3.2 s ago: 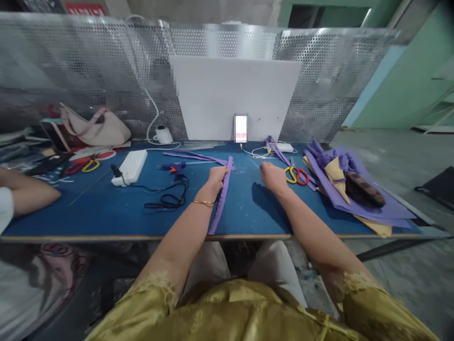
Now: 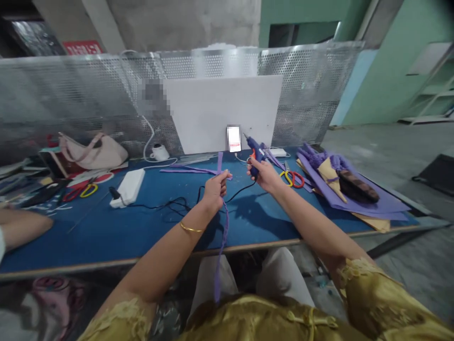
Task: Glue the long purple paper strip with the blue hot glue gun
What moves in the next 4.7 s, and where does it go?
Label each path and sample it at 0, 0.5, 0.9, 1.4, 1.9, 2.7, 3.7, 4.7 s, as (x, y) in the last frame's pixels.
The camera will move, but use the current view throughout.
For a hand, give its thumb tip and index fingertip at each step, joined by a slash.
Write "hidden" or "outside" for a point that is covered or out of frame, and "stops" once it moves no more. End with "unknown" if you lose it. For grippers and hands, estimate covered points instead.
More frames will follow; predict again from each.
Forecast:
long purple paper strip: (226, 223) (227, 224) (225, 215) (225, 213) (225, 213) (224, 217) stops
blue hot glue gun: (255, 152) (247, 163) (239, 169) (237, 171) (237, 171) (241, 169) (241, 173) (250, 168)
left hand: (230, 168)/(230, 178) (224, 171)/(223, 175) (219, 168)/(218, 170) (219, 169)/(217, 169) (218, 169)/(215, 171) (220, 172)/(219, 173) (215, 170)/(220, 174) (217, 171)/(213, 178)
right hand: (249, 157)/(249, 163) (247, 168)/(248, 176) (243, 172)/(243, 182) (241, 174)/(243, 184) (241, 174)/(244, 185) (242, 172)/(245, 182) (239, 176)/(244, 183) (247, 170)/(251, 177)

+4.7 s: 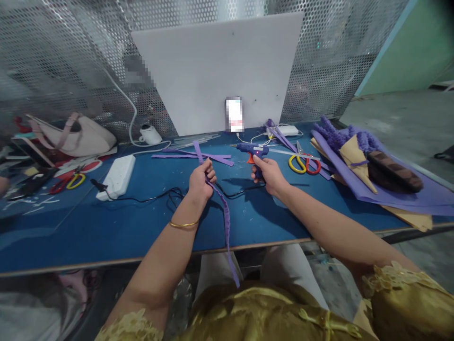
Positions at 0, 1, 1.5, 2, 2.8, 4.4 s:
blue hot glue gun: (255, 152) (251, 156) (249, 156) (249, 157) (249, 156) (231, 168)
left hand: (213, 156)/(208, 166) (220, 154)/(217, 163) (212, 152)/(209, 172) stops
right hand: (251, 154)/(255, 164) (247, 159)/(251, 167) (245, 161)/(250, 168) (245, 162)/(250, 169) (245, 162)/(250, 168) (246, 169)/(237, 162)

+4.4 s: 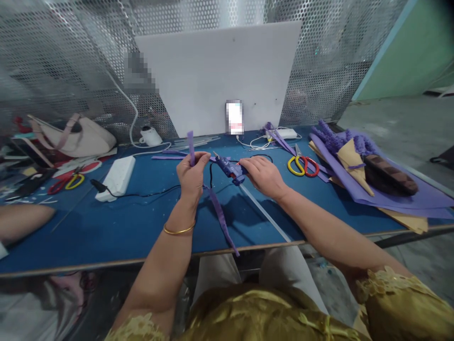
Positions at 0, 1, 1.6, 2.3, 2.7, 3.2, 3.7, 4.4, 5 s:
blue hot glue gun: (231, 170) (230, 172) (229, 173) (230, 173) (230, 173) (230, 172) (231, 172) (233, 170) (256, 150)
right hand: (245, 171)/(237, 164) (243, 172)/(236, 168) (243, 173)/(236, 168) (243, 173)/(237, 168) (243, 173)/(237, 168) (243, 173)/(238, 168) (243, 173)/(238, 168) (244, 175)/(240, 168) (251, 155)/(254, 162)

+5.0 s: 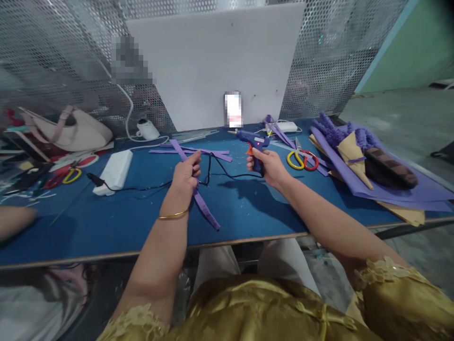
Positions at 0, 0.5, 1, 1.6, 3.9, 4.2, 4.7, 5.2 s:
long purple paper strip: (196, 194) (197, 195) (197, 195) (197, 195) hidden (218, 203) (228, 214) (215, 221)
blue hot glue gun: (255, 143) (255, 142) (255, 143) (255, 142) (266, 131) (279, 128) (261, 143) (255, 151)
left hand: (202, 149)/(197, 158) (193, 145)/(192, 158) unknown
right hand: (249, 147)/(252, 155) (250, 148)/(251, 154) (249, 148)/(252, 154) (248, 149)/(253, 153) (259, 141)/(264, 146) (264, 137)/(264, 140) (249, 153)/(249, 152) (243, 160)/(248, 161)

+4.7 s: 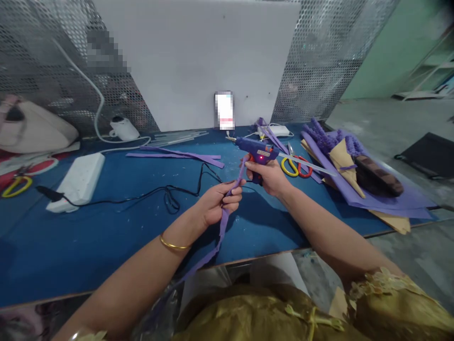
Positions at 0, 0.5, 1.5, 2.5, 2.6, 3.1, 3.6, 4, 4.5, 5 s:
long purple paper strip: (222, 232) (207, 242) (210, 225) stops
blue hot glue gun: (258, 152) (255, 159) (261, 172) (262, 170) (262, 170) (262, 169) (260, 170) (260, 171) (259, 174) (257, 175)
left hand: (239, 184)/(243, 184) (239, 175)/(238, 178) (229, 171)/(226, 169) (228, 170)/(226, 168) (228, 170)/(226, 168) (228, 170)/(226, 168) (228, 169)/(225, 167) (226, 167)/(222, 166) stops
right hand: (245, 163)/(245, 161) (238, 170)/(243, 170) (248, 180)/(251, 181) (249, 178)/(259, 183) (248, 178)/(259, 183) (248, 178)/(261, 183) (248, 180)/(256, 182) (247, 181)/(256, 184) stops

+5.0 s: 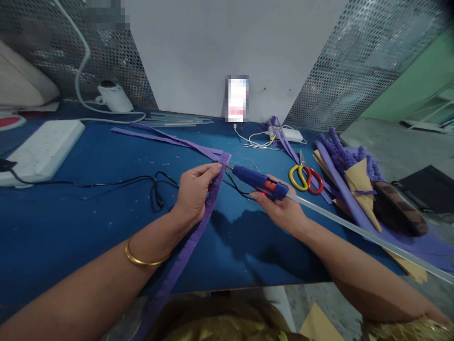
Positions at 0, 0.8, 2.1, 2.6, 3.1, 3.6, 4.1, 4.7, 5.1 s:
long purple paper strip: (194, 238) (193, 237) (184, 247) (178, 246) (173, 245) (177, 249) (181, 260) stops
blue hot glue gun: (262, 183) (259, 186) (275, 167) (263, 175) (241, 191) (244, 199) stops
thin wire stem: hidden hidden hidden hidden hidden (260, 174) (263, 176) (267, 172) (272, 153)
left hand: (227, 166)/(224, 166) (225, 165)/(222, 165) (213, 160)/(210, 159) unknown
right hand: (250, 194)/(262, 198) (248, 198)/(257, 198) (271, 164)/(264, 175) (260, 172)/(255, 174) (242, 195)/(249, 207) (267, 175)/(270, 176) (274, 182)/(272, 181) (279, 179)/(276, 179) (280, 164)/(273, 156)

